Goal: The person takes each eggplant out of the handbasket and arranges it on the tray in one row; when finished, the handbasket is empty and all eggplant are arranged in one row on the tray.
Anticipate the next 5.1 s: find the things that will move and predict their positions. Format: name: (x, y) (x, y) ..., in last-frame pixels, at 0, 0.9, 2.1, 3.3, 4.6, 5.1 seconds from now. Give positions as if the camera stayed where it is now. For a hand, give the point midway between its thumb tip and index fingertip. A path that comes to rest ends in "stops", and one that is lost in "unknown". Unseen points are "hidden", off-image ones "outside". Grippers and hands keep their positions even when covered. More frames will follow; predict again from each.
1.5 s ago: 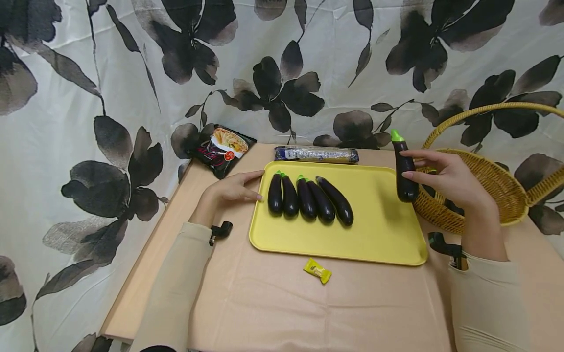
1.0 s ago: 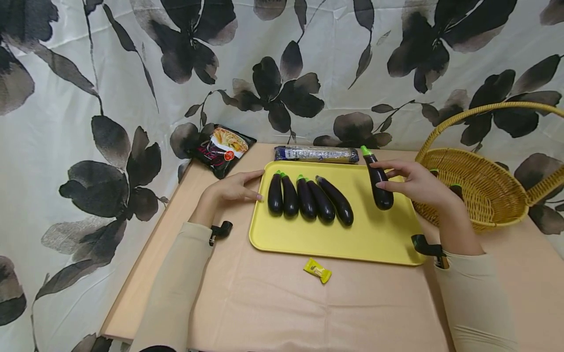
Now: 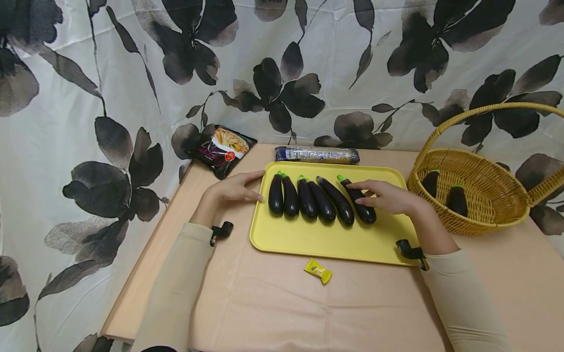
right hand: (351, 195) (346, 196) (393, 162) (452, 169) (457, 187) unknown

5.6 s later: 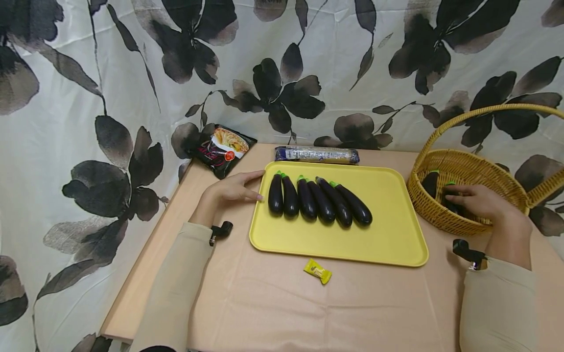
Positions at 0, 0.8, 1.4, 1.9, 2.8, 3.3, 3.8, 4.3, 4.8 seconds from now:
dark purple eggplant: (453, 199) (460, 181) (456, 176) (444, 184) (401, 189) (389, 192) (377, 197) (373, 202) (372, 204)
right hand: (450, 192) (459, 166) (453, 166) (441, 176) (396, 183) (383, 186) (369, 190) (364, 196) (362, 197)

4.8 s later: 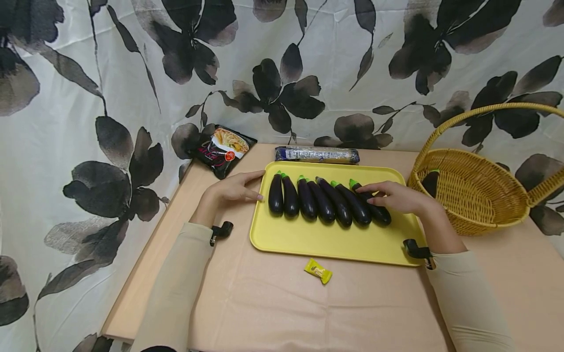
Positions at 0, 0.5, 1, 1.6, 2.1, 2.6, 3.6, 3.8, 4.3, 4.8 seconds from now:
right hand: (362, 197) (361, 197) (373, 181) (399, 164) (419, 160) (437, 157) (434, 176) (433, 179) (429, 182) (430, 184)

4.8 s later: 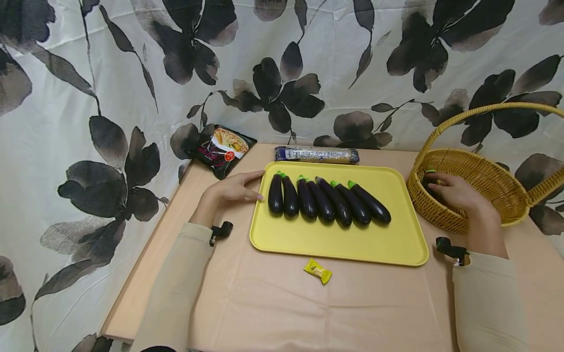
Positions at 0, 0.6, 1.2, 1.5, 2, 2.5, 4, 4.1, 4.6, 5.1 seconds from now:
dark purple eggplant: (431, 186) (435, 185) (441, 177) (445, 170) (449, 165) (448, 164) (423, 169) (419, 170) (405, 179) (395, 185)
right hand: (430, 179) (432, 182) (444, 170) (447, 162) (449, 159) (446, 165) (423, 177) (420, 177) (403, 183) (389, 191)

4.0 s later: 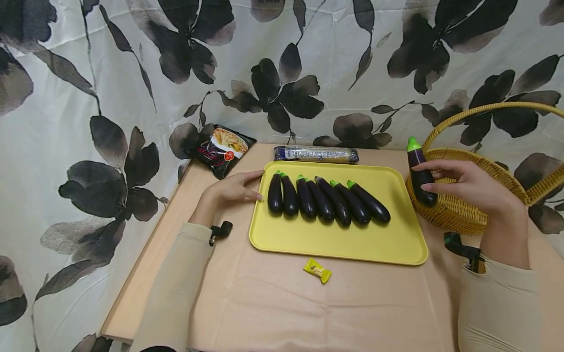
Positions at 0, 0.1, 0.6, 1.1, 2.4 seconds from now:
dark purple eggplant: (421, 174) (418, 175) (403, 182) (392, 189) (388, 197)
right hand: (422, 178) (419, 179) (402, 185) (388, 192) (381, 197)

